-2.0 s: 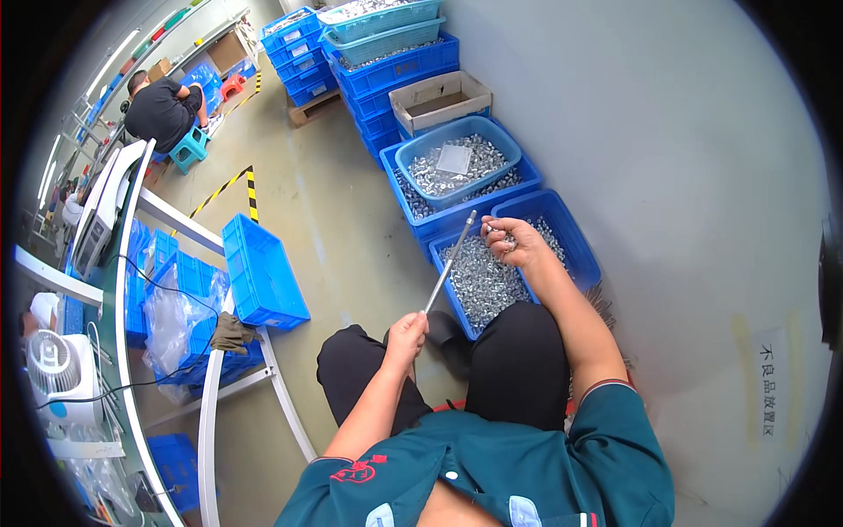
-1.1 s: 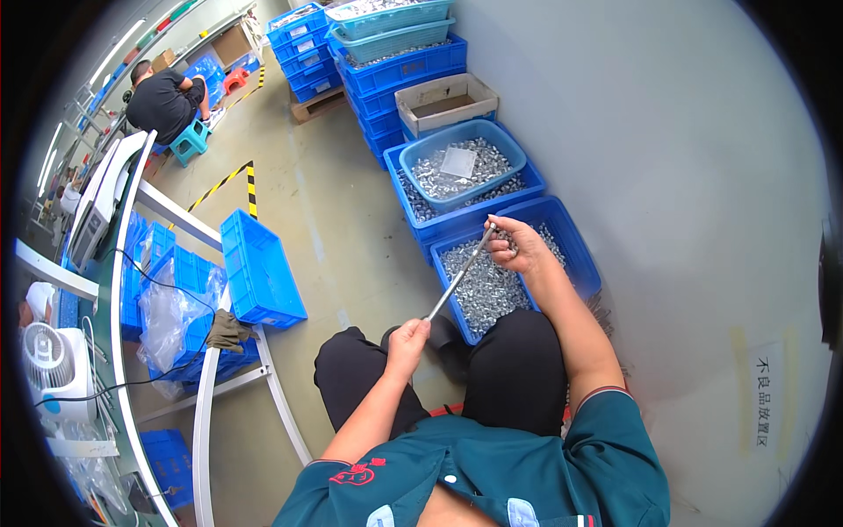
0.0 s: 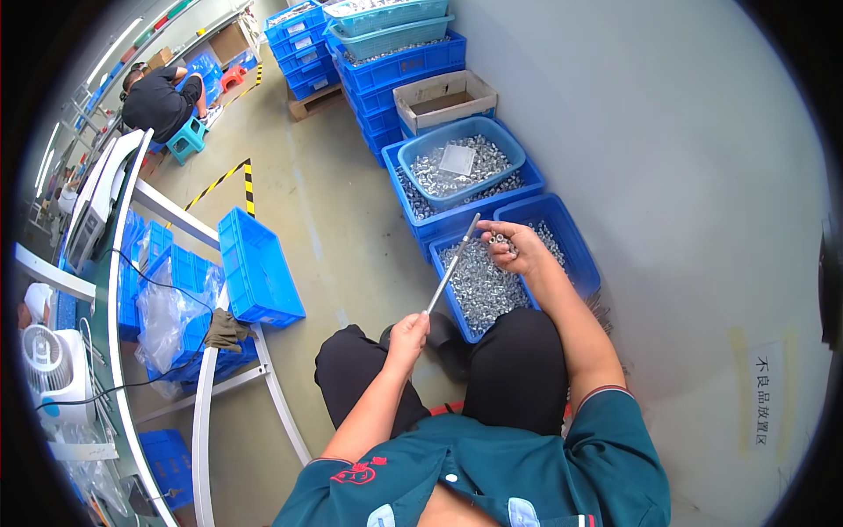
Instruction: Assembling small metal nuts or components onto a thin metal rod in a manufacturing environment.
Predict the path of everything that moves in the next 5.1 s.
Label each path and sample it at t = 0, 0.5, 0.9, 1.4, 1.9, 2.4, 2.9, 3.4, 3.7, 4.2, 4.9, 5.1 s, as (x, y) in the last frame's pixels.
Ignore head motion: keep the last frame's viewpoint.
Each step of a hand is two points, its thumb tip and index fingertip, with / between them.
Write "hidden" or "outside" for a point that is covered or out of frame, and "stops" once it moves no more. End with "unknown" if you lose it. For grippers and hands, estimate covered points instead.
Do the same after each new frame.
handful of small metal nuts: (501, 242) (508, 241) (489, 259) (500, 243) (506, 242) (506, 245) (506, 239) (504, 249) (499, 253) (503, 243) (494, 251) (500, 241)
right hand: (492, 226)/(483, 227) (498, 215)/(490, 222) (464, 249)/(460, 253) (491, 223)/(484, 227) (495, 220)/(487, 223) (491, 221)/(483, 221) (487, 223)/(485, 227) (488, 227)/(484, 235) (492, 236)/(485, 243) (497, 216)/(491, 227) (479, 234)/(473, 241) (493, 223)/(484, 227)

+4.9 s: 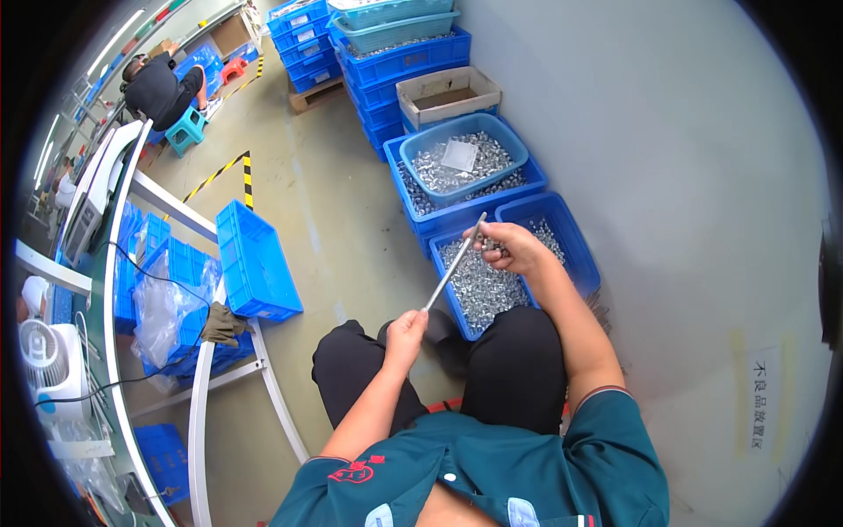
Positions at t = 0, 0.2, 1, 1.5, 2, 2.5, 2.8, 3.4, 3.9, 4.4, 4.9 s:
handful of small metal nuts: (495, 248) (502, 238) (495, 249) (506, 235) (509, 233) (502, 231) (498, 231) (503, 228) (497, 238) (504, 232) (507, 239)
right hand: (481, 230)/(475, 237) (495, 220)/(486, 224) (476, 238)/(471, 238) (500, 213)/(492, 220) (502, 212)/(495, 217) (488, 210)/(489, 218) (487, 208)/(489, 218) (494, 206)/(491, 214) (491, 222)/(480, 227) (502, 207)/(493, 215) (493, 214)/(487, 222)

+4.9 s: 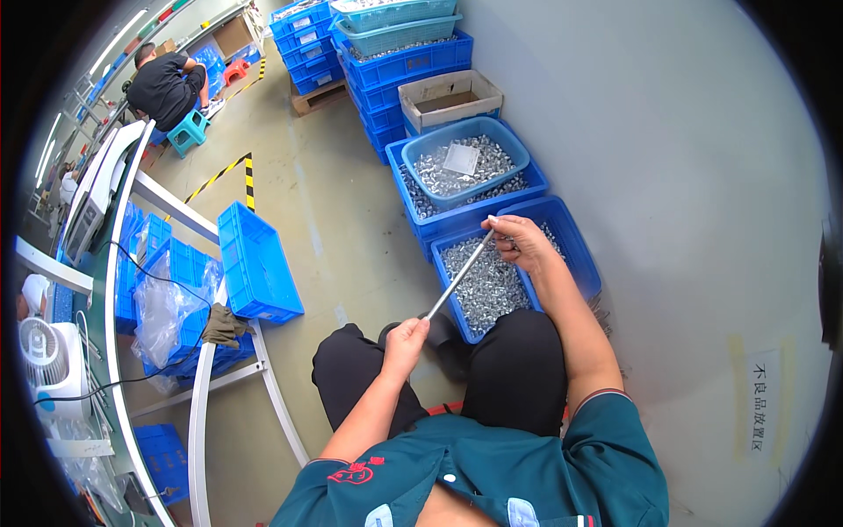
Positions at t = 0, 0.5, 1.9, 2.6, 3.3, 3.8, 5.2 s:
right hand: (495, 218)/(489, 226) (479, 234)/(474, 240) (502, 215)/(497, 214) (494, 217)/(487, 222) (503, 214)/(494, 219) (503, 209)/(497, 226) (502, 217)/(496, 224)

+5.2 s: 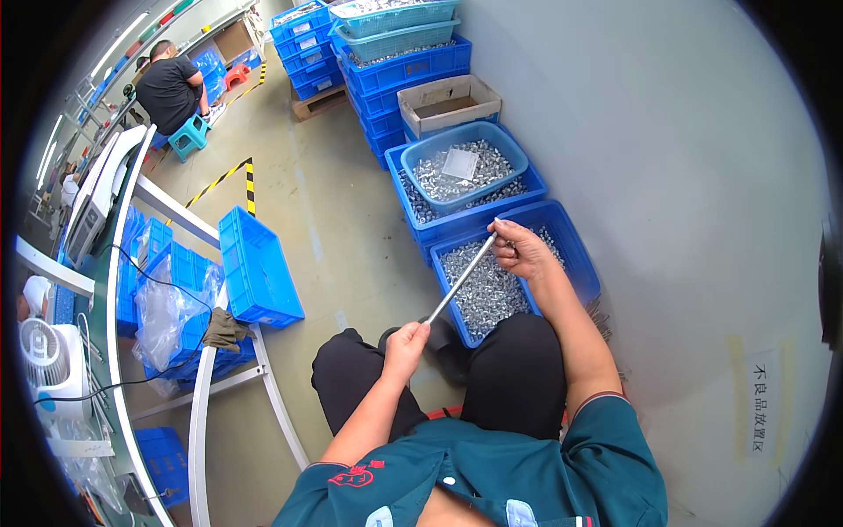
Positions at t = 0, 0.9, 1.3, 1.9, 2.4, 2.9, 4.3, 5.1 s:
thin metal rod: (462, 278) (462, 275) (466, 273) (470, 277) (514, 265) (484, 295) (453, 269) (444, 263)
handful of small metal nuts: (508, 245) (509, 246) (514, 245) (516, 256) hidden hidden (503, 229) (489, 250)
left hand: (425, 326)/(423, 341) (425, 325)/(422, 342) (429, 323)/(426, 339) (432, 319)/(433, 334) (482, 274)/(473, 300) (445, 312)/(436, 337) (419, 325)/(420, 344) (416, 320)/(418, 338)
right hand: (499, 222)/(494, 229) (498, 221)/(488, 230) (506, 219)/(497, 227) (507, 233)/(497, 237) (484, 293)/(479, 299) (527, 256)/(517, 263) (493, 208)/(487, 216) (472, 225)/(463, 234)

